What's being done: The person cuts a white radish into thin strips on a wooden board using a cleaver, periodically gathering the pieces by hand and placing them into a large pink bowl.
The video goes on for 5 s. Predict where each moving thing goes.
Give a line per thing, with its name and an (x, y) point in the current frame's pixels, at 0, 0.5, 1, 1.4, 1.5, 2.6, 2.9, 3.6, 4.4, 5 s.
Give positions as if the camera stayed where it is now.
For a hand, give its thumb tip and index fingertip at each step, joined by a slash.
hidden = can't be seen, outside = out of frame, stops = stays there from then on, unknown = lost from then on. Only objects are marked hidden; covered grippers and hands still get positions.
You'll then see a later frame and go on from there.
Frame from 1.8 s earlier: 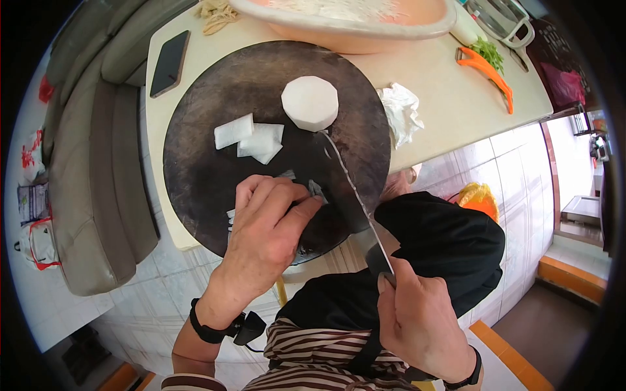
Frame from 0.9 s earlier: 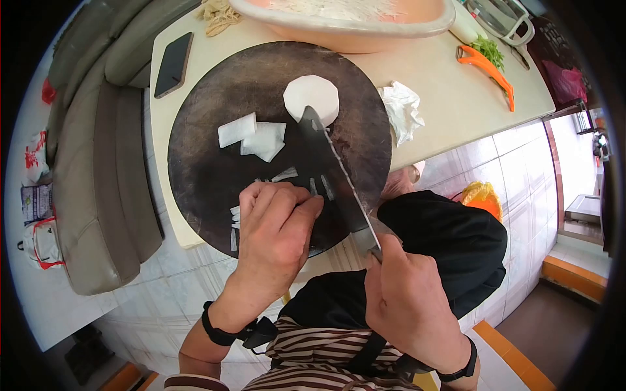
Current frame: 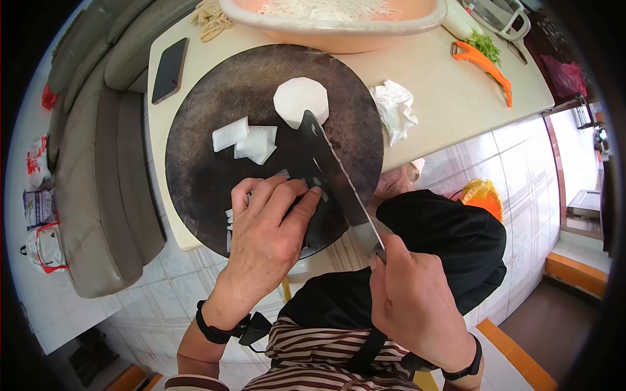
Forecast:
steel cleaver with black handle: (340, 186) (345, 198) (340, 213) (334, 218) (334, 217) (310, 186) (325, 184) (321, 203) (321, 209) (343, 189)
left hand: (303, 211)/(316, 191) (294, 214)/(301, 196) (288, 218)/(302, 200) (289, 217)/(301, 200) (289, 217)/(300, 200) (293, 217)/(303, 201) (291, 216)/(302, 203) (296, 214)/(301, 203) (270, 192)/(276, 175) (270, 189)/(286, 168)
right hand: (373, 268)/(377, 261) (381, 284)/(382, 269) (375, 294)/(376, 275) (371, 299)/(372, 278) (371, 300)/(373, 277) (343, 272)/(346, 255) (354, 265)/(356, 253) (351, 286)/(357, 278) (352, 288)/(368, 295) (376, 268)/(374, 266)

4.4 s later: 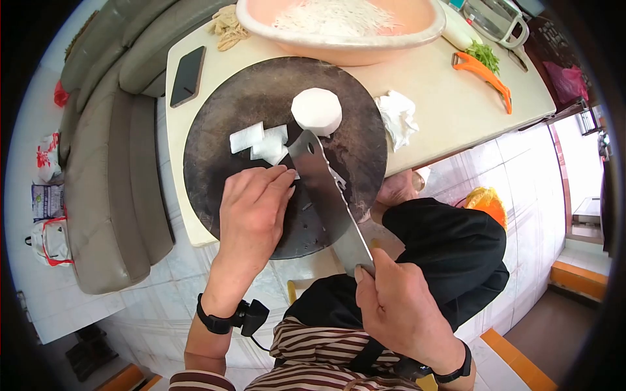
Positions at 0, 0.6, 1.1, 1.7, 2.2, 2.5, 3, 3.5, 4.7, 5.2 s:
steel cleaver with black handle: (330, 203) (349, 186) (347, 192) (326, 225) (311, 233) (303, 211) (298, 221) (304, 221) (319, 205) (335, 188)
left hand: (283, 189)/(289, 174) (283, 187)/(298, 167) (286, 211)/(305, 191) (295, 245)/(302, 224) (295, 246)/(296, 235) (297, 245)/(302, 229) (295, 248)/(300, 232) (292, 249)/(301, 229) (270, 218)/(266, 200) (263, 207)/(267, 198)
right hand: (357, 277)/(372, 284) (379, 260)/(378, 258) (374, 269)/(383, 274) (381, 288)/(374, 267) (371, 299)/(367, 274) (360, 282)/(359, 266) (358, 291)/(354, 274) (359, 290)/(360, 275) (348, 275)/(363, 281) (363, 257)/(376, 259)

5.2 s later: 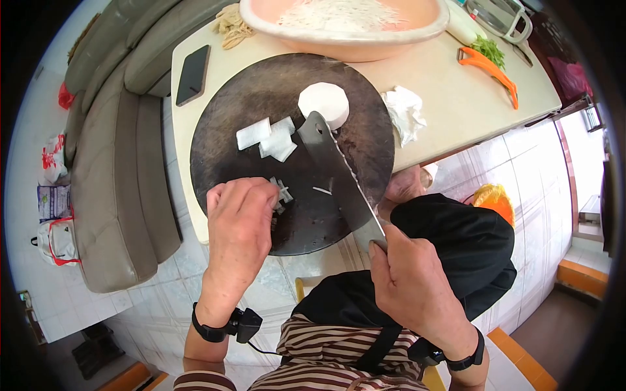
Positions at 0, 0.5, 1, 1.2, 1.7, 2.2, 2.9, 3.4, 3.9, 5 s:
steel cleaver with black handle: (342, 184) (338, 192) (327, 207) (326, 216) (323, 222) (303, 200) (319, 216) (319, 208) (315, 214) (310, 231)
left hand: (270, 203)/(274, 194) (299, 246)/(309, 227) (312, 245)/(310, 220) (309, 249)/(309, 223) (307, 249)/(307, 223) (307, 249)/(307, 224) (305, 249)/(307, 223) (306, 247)/(307, 223) (305, 248)/(306, 224) (308, 257)/(311, 237)
right hand: (371, 253)/(384, 256) (372, 264)/(381, 258) (368, 275)/(373, 271) (371, 285)/(370, 268) (372, 288)/(371, 272) (357, 276)/(359, 271) (361, 284)/(366, 272) (367, 296)/(371, 279) (360, 284)/(366, 273) (376, 297)/(377, 279)

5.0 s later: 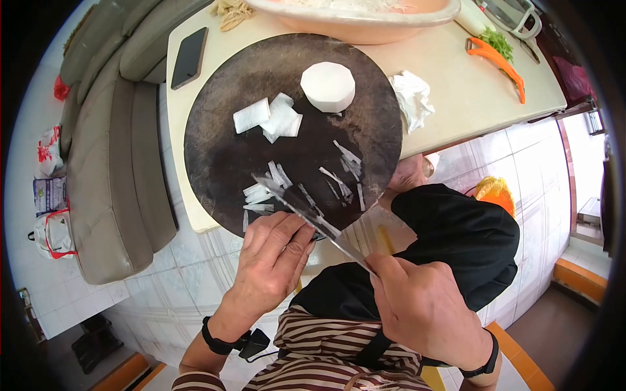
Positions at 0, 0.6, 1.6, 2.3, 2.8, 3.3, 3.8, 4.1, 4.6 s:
steel cleaver with black handle: (311, 220) (292, 221) (307, 212) (356, 187) (357, 163) (350, 187) (410, 189) (412, 196) (367, 211)
bunch of thin radish strips: (346, 174) (346, 174) (346, 174) (349, 163) (348, 166) (347, 168) (346, 171) (346, 171) (330, 147)
left hand: (308, 247)/(311, 226) (306, 251)/(307, 238) (301, 250)/(305, 226) (279, 238)/(281, 225) (272, 188)/(288, 156) (250, 175)/(303, 151) (282, 183)/(295, 152) (332, 190)/(318, 142) (338, 192)/(335, 140)
right hand: (381, 291)/(382, 273) (376, 276)/(376, 264) (394, 279)/(397, 267) (417, 242)/(420, 239) (389, 233)/(393, 255) (379, 247)/(377, 264) (424, 246)/(413, 255) (424, 249)/(416, 261) (376, 265)/(373, 280)

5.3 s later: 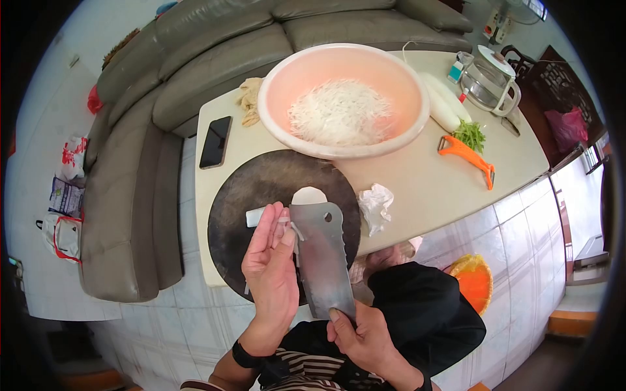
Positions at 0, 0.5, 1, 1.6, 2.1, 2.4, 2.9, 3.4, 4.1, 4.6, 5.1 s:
steel cleaver with black handle: (323, 262) (326, 255) (416, 260) (428, 249) (414, 249) (412, 248) (407, 250) (376, 267) (363, 266) (374, 275) (384, 278)
bunch of thin radish strips: (288, 225) (293, 249) (258, 207) hidden hidden hidden hidden hidden hidden hidden hidden
left hand: (285, 235)/(271, 205) (281, 245)/(276, 222) (247, 201)/(248, 182) (310, 110)/(306, 100) (302, 120)/(298, 104) (309, 131)/(299, 111) (310, 125)/(303, 110) (237, 231)/(236, 214) (273, 260)/(275, 247) (260, 247)/(266, 238) (277, 266)/(278, 257)
right hand: (330, 316)/(331, 322) (327, 314)/(333, 317) (412, 306)/(400, 308) (426, 295)/(418, 303) (417, 292)/(410, 308) (414, 292)/(408, 310) (406, 300)/(399, 310) (379, 320)/(371, 328) (357, 320)/(351, 330) (373, 325)/(364, 330) (383, 329)/(375, 327)

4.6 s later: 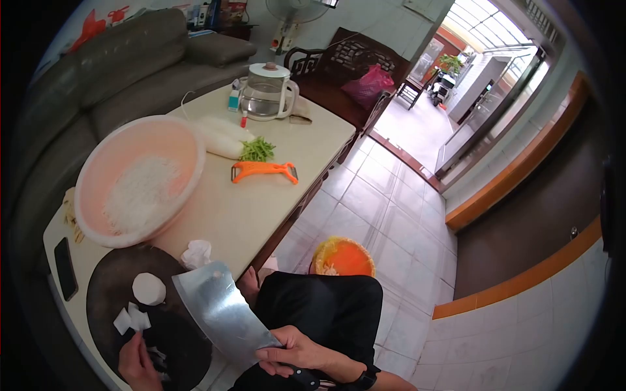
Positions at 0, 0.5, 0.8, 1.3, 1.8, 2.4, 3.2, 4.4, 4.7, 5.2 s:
steel cleaver with black handle: (225, 315) (236, 312) (239, 310) (236, 316) (226, 345) (224, 371) (210, 354) (200, 354) (218, 367) (204, 369)
left hand: (140, 346)/(138, 336) (156, 353)/(151, 345) (191, 364)/(192, 356) (200, 367)/(202, 360) (204, 373)/(196, 363) (207, 379)/(200, 371) (204, 371)/(199, 363) (205, 372)/(201, 365) stops
right hand: (260, 352)/(258, 361) (272, 349)/(265, 353) (275, 350)/(267, 354) (276, 351)/(272, 357) (276, 378)/(253, 356) (288, 380)/(256, 362) (271, 372)/(246, 358) (263, 379)/(244, 366) (275, 387)/(255, 373) (266, 384)/(250, 372)

